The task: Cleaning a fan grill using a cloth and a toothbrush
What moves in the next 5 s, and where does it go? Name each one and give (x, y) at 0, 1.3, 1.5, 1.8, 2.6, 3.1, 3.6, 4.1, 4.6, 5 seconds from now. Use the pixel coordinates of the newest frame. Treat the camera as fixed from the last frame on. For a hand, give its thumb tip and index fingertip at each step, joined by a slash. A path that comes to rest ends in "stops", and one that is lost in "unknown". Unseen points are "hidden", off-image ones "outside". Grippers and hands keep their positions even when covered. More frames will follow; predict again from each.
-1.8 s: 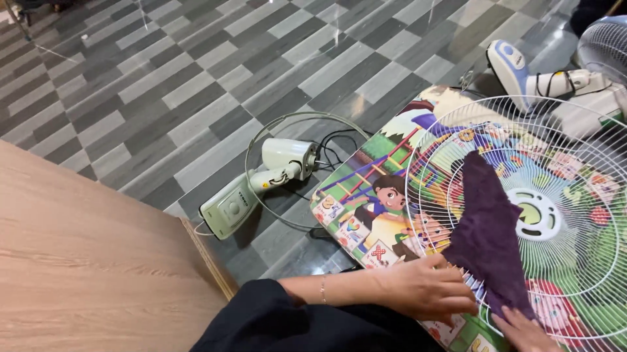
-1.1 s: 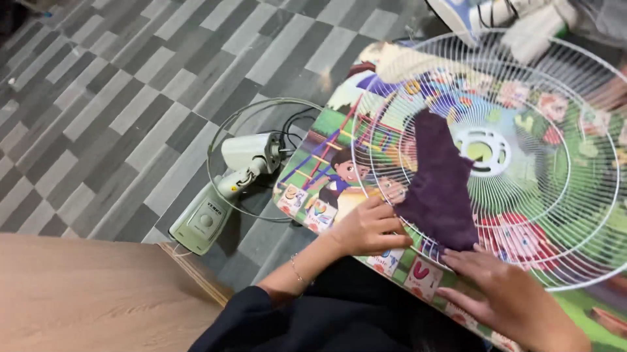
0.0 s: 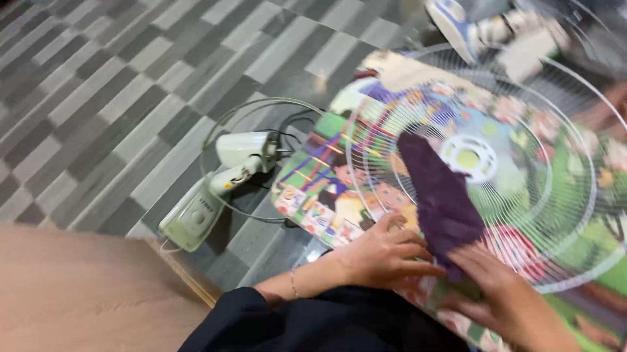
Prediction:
white wire fan grill: (468, 158) (493, 169) (491, 168) (487, 166) (484, 168) (484, 166) (481, 167) (482, 167) (486, 170) (494, 177)
purple cloth: (443, 203) (456, 198) (454, 200) (442, 198) (456, 211) (451, 210) (450, 214) (451, 214) (443, 210) (448, 218)
left hand: (418, 283)/(443, 270) (417, 255)/(417, 255) (414, 247)/(418, 248) (408, 236)/(404, 238) (426, 258)/(426, 255) (417, 249)/(415, 248) (414, 250)/(408, 246) (405, 244)/(404, 240) (424, 265)/(436, 262) (417, 261)/(429, 261)
right hand: (448, 306)/(452, 259) (441, 318)/(447, 254) (437, 288)/(456, 274) (476, 280)/(470, 278) (481, 302)/(484, 286) (452, 326)/(464, 267) (476, 320)/(496, 295) (484, 304)/(497, 282) (442, 312)/(451, 276) (458, 318)/(485, 317)

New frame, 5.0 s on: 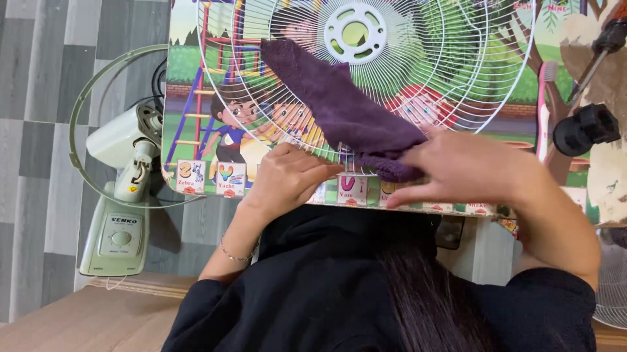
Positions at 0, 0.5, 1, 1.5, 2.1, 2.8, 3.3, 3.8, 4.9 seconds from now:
purple cloth: (341, 108) (367, 108) (356, 105) (371, 106) (373, 111) (369, 95) (369, 96) (376, 96) (363, 100)
left hand: (327, 175)/(339, 168) (327, 169)/(326, 166) (339, 173)/(342, 168) (317, 165)/(313, 162) (357, 170)/(349, 171) (357, 174)/(363, 162) (352, 172)/(350, 164) (340, 168)/(334, 162) (307, 164)/(308, 153)
right hand: (388, 204)/(417, 182) (413, 177)/(463, 172) (369, 213)/(382, 159) (408, 183)/(448, 153) (435, 180)/(440, 168) (385, 210)/(397, 137) (394, 195)/(421, 157) (418, 161)/(425, 125) (386, 188)/(416, 139)

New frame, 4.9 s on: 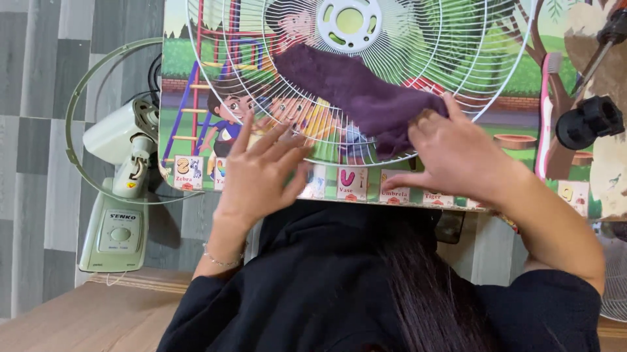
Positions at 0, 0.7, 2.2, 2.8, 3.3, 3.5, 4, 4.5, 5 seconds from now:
purple cloth: (362, 95) (364, 103) (384, 107) (391, 92) (393, 93) (394, 94) (397, 90) (395, 93) (396, 97)
left hand: (306, 160)/(307, 148) (334, 182)/(318, 153) (321, 173)/(321, 166) (313, 171)/(319, 162) (305, 176)/(308, 168) (346, 183)/(346, 163) (314, 169)/(324, 154) (297, 172)/(311, 160) (344, 175)/(354, 161)
right hand: (386, 184)/(415, 134) (384, 197)/(419, 156) (415, 158)/(451, 143) (415, 155)/(459, 126) (434, 140)/(468, 111) (401, 185)/(423, 136) (404, 185)/(424, 129) (434, 158)/(479, 133) (416, 164)/(457, 151)

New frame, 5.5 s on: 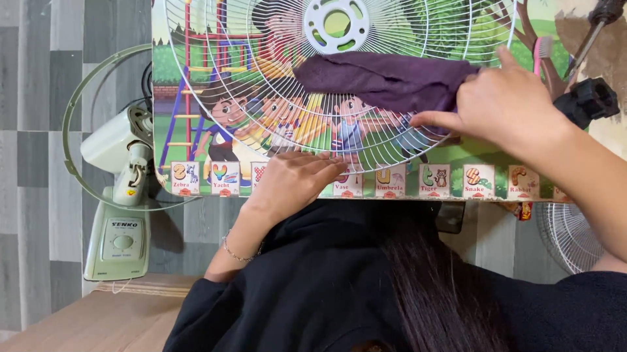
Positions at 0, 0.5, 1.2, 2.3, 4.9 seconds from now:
white wire fan grill: (336, 24) (333, 29) (325, 27) (310, 54) (309, 17)
purple cloth: (397, 81) (401, 60) (412, 67) (413, 25) hidden
left hand: (333, 173)/(340, 163) (328, 175)/(340, 162) (310, 183)/(317, 173) (307, 205)/(309, 194) (245, 140)/(235, 135)
right hand: (413, 123)/(484, 124) (439, 52)/(504, 55) (473, 101)/(480, 96) (425, 7)/outside unknown

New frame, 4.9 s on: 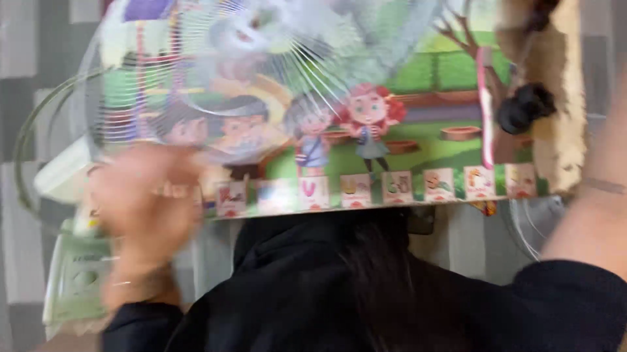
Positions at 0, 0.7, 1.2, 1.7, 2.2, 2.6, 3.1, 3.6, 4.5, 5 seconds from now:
white wire fan grill: (265, 34) (278, 35) (284, 35) (299, 41) (291, 49) stops
pink and white toothbrush: (486, 110) (478, 105) (445, 94) (346, 166) (291, 148) (312, 160) (358, 204) (385, 216) (336, 166) (333, 179)

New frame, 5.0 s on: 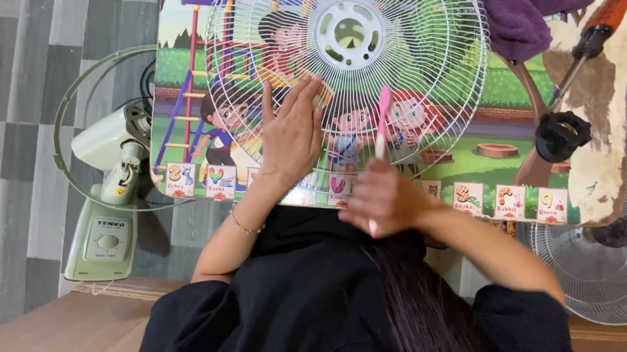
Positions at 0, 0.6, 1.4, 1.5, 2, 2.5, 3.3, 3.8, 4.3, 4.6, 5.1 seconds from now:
pink and white toothbrush: (379, 156) (363, 140) (353, 163) (351, 140) (351, 117) (351, 145) (330, 135) (309, 166) (318, 127) (300, 141) (314, 119)
left hand: (318, 108)/(320, 81) (314, 108)/(316, 77) (308, 107)/(314, 83) (309, 109)/(316, 85) (302, 114)/(308, 89) (286, 110)/(294, 82) (279, 108)/(288, 84) (272, 110)/(281, 80) (277, 109)/(282, 83) (270, 111)/(279, 85) (272, 107)/(278, 84)
right hand: (340, 211)/(363, 205) (314, 186)/(343, 190) (305, 218)/(334, 219) (304, 189)/(333, 189) (315, 169)/(343, 171) (325, 207)/(340, 197) (300, 187)/(314, 188) (285, 223)/(315, 220) (306, 179)/(326, 184) (289, 204)/(316, 195) (313, 168)/(327, 172)

